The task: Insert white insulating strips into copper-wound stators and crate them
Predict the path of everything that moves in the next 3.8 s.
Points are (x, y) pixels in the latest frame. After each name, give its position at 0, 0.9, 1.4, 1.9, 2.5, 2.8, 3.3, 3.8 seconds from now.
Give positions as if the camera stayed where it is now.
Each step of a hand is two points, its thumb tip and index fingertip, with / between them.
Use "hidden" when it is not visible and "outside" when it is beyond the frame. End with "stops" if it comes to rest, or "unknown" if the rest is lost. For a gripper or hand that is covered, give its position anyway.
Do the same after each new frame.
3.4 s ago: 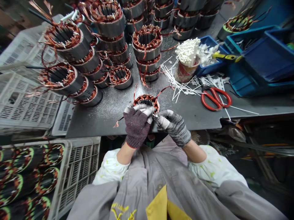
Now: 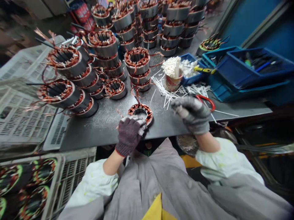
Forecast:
thin white plastic strip: (152, 99) (152, 99) (153, 101) (152, 101) (156, 105) (158, 107) (153, 99) (151, 97)
thin white plastic strip: (172, 101) (149, 126) (149, 124) (164, 128) (157, 118) (146, 95) (137, 97) (136, 95)
left hand: (142, 127)/(143, 122) (145, 125)/(146, 120) (147, 129)/(150, 123) (148, 127)/(147, 118) (135, 130)/(137, 122) (138, 132)/(139, 128) (142, 131)/(144, 126) (143, 130)/(146, 124)
right hand: (174, 107)/(173, 104) (151, 126)/(153, 125) (148, 127)/(147, 125) (154, 124)/(150, 117) (144, 125)/(139, 117) (146, 120)/(144, 122) (170, 84)/(168, 84) unknown

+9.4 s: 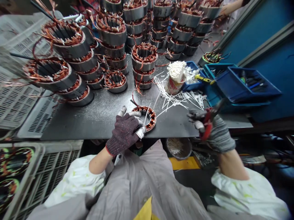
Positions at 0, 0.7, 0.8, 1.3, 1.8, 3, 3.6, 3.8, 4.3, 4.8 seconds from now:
copper-wound stator: (143, 119) (142, 118) (142, 118) (143, 118) (141, 119) (109, 69) (112, 71) stops
copper-wound stator: (144, 56) (144, 56) (144, 56) (144, 56) (144, 56) (144, 56) (144, 56) (142, 62) (141, 116) (140, 117)
red-handled scissors: (209, 120) (164, 126) (167, 126) (166, 130) (162, 130) (191, 106) stops
thin white plastic strip: (147, 114) (145, 115) (145, 116) (142, 117) (140, 116) hidden hidden hidden hidden hidden
left hand: (143, 128)/(143, 129) (143, 128)/(142, 128) (143, 128)/(142, 127) (134, 120)/(138, 117) (134, 120)/(139, 117) (120, 83)/(116, 76) (155, 65)/(148, 59) (152, 63)/(143, 63) (147, 130)/(145, 120) (130, 109)/(136, 110)
right hand: (194, 121)/(193, 116) (160, 132)/(167, 127) (162, 129)/(169, 123) (164, 135)/(168, 122) (162, 138)/(164, 127) (153, 115)/(155, 105) (153, 114)/(153, 106) (155, 112)/(155, 104) (157, 115)/(157, 112) (142, 129)/(139, 121)

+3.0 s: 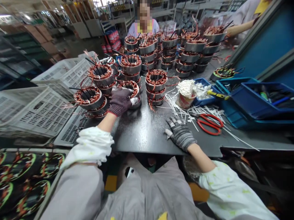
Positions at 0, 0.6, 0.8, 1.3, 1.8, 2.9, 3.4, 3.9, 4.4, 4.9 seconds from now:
copper-wound stator: (156, 79) (156, 79) (155, 85) (155, 131) (153, 132) (155, 131) (154, 129) stops
thin white plastic strip: hidden hidden hidden hidden hidden hidden (170, 142) (165, 148) (162, 139) (161, 138)
left hand: (136, 101)/(133, 96) (166, 85)/(160, 81) (163, 86)/(156, 85) (161, 145)/(159, 134) (145, 124)/(150, 125) (154, 140)/(158, 135) (154, 140)/(158, 134) (155, 138)/(156, 131) (158, 134)/(156, 128) (158, 141)/(161, 134)
right hand: (166, 130)/(168, 120) (166, 129)/(166, 121) (168, 127)/(168, 119) (171, 130)/(170, 127) (156, 143)/(153, 135) (188, 88)/(189, 85) (187, 163)/(176, 163) (175, 164)/(167, 167) (164, 140)/(163, 137) (161, 139)/(161, 139)

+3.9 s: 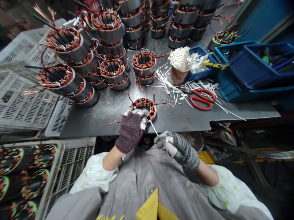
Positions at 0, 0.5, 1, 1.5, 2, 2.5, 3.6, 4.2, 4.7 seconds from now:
copper-wound stator: (143, 111) (143, 110) (143, 110) (143, 110) (143, 110) (149, 117) (141, 115) (141, 110) (140, 111)
thin white plastic strip: (154, 128) (151, 119) (150, 118) (154, 120) hidden hidden (162, 99) (158, 94) (159, 96)
thin white plastic strip: hidden hidden hidden hidden hidden hidden hidden (160, 109) (148, 121)
left hand: (144, 119)/(145, 113) (146, 115)/(144, 109) (147, 121)/(150, 114) (150, 122)/(152, 116) (145, 122)/(145, 117) (149, 132)/(152, 126) (143, 129)/(149, 122) (143, 122)/(148, 116) (143, 119)/(143, 112)
right hand: (164, 142)/(156, 146) (152, 121)/(152, 118) (150, 120)/(150, 119) (158, 118)/(159, 122) (155, 115)/(152, 121) (163, 108)/(157, 108) (181, 72)/(177, 74) (174, 125)/(168, 125) (155, 126)/(150, 126)

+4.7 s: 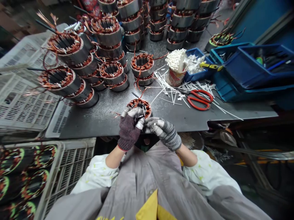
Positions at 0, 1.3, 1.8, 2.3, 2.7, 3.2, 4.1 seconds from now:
thin white plastic strip: (157, 96) (156, 99) (157, 98) (155, 98) (153, 96) (157, 100) (154, 89)
thin white plastic strip: (146, 121) (147, 118) (147, 118) (156, 105) (150, 106) (152, 91) (148, 82)
left hand: (141, 119)/(141, 113) (145, 122)/(147, 116) (146, 121)/(145, 116) (134, 125)/(138, 116) (135, 123)/(139, 123) (136, 124)/(141, 120) (140, 121)/(146, 115)
right hand: (153, 126)/(148, 126) (146, 119)/(147, 120) (150, 121)/(146, 117) (146, 119)/(139, 111) (142, 116)/(141, 118) (172, 88)/(169, 87) (169, 147)/(158, 144)

